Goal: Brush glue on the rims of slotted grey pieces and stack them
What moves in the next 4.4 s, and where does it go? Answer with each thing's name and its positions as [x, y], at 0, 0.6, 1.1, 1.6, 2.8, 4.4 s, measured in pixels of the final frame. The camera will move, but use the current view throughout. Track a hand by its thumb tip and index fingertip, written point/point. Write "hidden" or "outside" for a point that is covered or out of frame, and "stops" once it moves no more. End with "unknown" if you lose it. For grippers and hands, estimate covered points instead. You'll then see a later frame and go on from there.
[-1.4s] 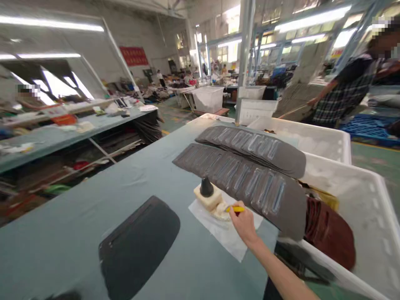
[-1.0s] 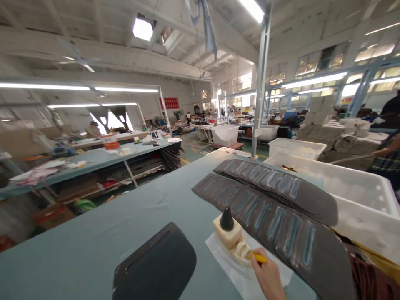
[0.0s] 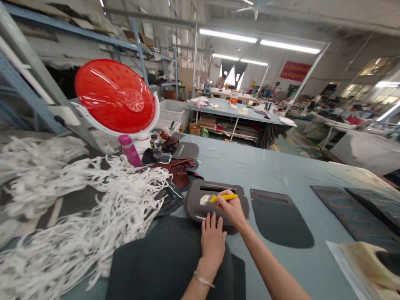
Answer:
yellow-handled glue brush: [217, 198] [220, 177] [267, 221] [253, 225] [255, 191] [321, 232]
slotted grey piece: [216, 203] [216, 203] [216, 203] [218, 203] [217, 202] [270, 234]
left hand: [224, 231]/[222, 218] [221, 228]/[222, 216] [223, 221]/[222, 216] [203, 201]/[203, 201] [220, 206]/[217, 204] unknown
right hand: [219, 199]/[219, 200] [224, 176]/[222, 178] [266, 215]/[265, 219] [252, 221]/[251, 226] [256, 191]/[253, 190] [317, 228]/[312, 230]

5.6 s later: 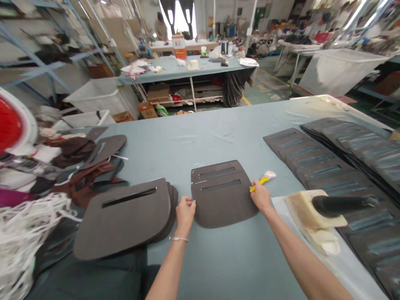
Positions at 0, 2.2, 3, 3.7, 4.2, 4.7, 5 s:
yellow-handled glue brush: [262, 181] [258, 204] [242, 241] [265, 193] [265, 195] [195, 205] [55, 235]
slotted grey piece: [224, 200] [220, 185] stops
dark fabric lining piece: [81, 275] outside [200, 277] [227, 221] [227, 223] [225, 220] [225, 220]
left hand: [194, 201]/[191, 200] outside [181, 264]/[161, 258] [199, 219]/[191, 213] [200, 220]/[195, 215] unknown
right hand: [252, 187]/[252, 186] [251, 213]/[250, 205] [237, 257]/[234, 252] [258, 203]/[254, 200] [258, 200]/[257, 195] [192, 209]/[192, 204] [49, 240]/[63, 232]

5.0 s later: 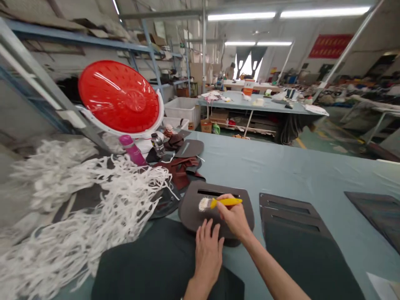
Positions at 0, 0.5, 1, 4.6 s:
yellow-handled glue brush: [219, 203] [199, 180] [268, 215] outside
slotted grey piece: [216, 210] [216, 210] [214, 210] outside
left hand: [221, 237]/[221, 224] [216, 234]/[218, 223] [219, 235]/[221, 224] [302, 266]/[292, 246]
right hand: [221, 205]/[220, 203] [203, 177]/[203, 178] [268, 211]/[267, 215] [364, 293]/[365, 293]

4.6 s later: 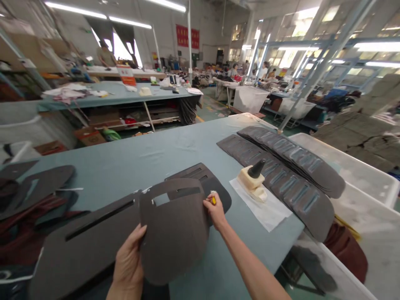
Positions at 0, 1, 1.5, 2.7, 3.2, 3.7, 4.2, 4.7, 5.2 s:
yellow-handled glue brush: [213, 200] [228, 182] [229, 181] [228, 185] [198, 216] [230, 191] [235, 190] [279, 193] [274, 200]
slotted grey piece: [175, 229] [203, 206] [204, 205] [199, 197] stops
dark fabric lining piece: outside outside outside outside [181, 247] [209, 223] [209, 220] stops
left hand: [148, 227]/[150, 215] [179, 216]/[174, 218] [179, 216]/[174, 218] outside [181, 247]/[177, 240] [199, 235]/[195, 222] [200, 230]/[196, 219] unknown
right hand: [205, 201]/[209, 199] [224, 187]/[224, 186] [223, 187]/[224, 186] [220, 195]/[221, 191] [192, 232]/[194, 228] [230, 202]/[225, 197] [231, 195]/[229, 191] [278, 192]/[276, 192] [274, 200]/[271, 198]

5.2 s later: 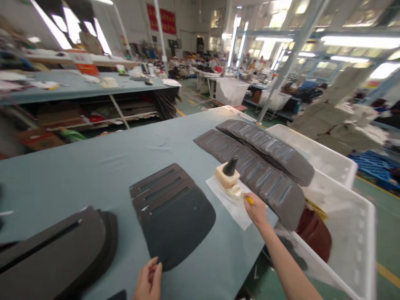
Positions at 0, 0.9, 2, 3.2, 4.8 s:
yellow-handled glue brush: [249, 199] outside outside outside [149, 226]
slotted grey piece: [50, 258] [50, 258] [22, 279] [14, 285] outside
right hand: [248, 199]/[246, 197] outside outside outside [140, 229]/[146, 224]

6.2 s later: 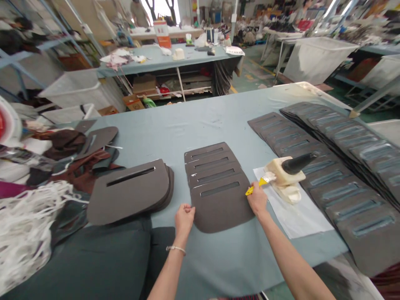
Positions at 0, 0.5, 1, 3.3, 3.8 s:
yellow-handled glue brush: [259, 184] [258, 184] [258, 185] [313, 204] [275, 203]
left hand: [193, 208]/[190, 208] [193, 208]/[191, 208] [162, 228]/[157, 227] unknown
right hand: [251, 189]/[251, 186] [252, 191]/[251, 186] [254, 191]/[252, 186] [316, 202]/[311, 200] [268, 201]/[269, 199]

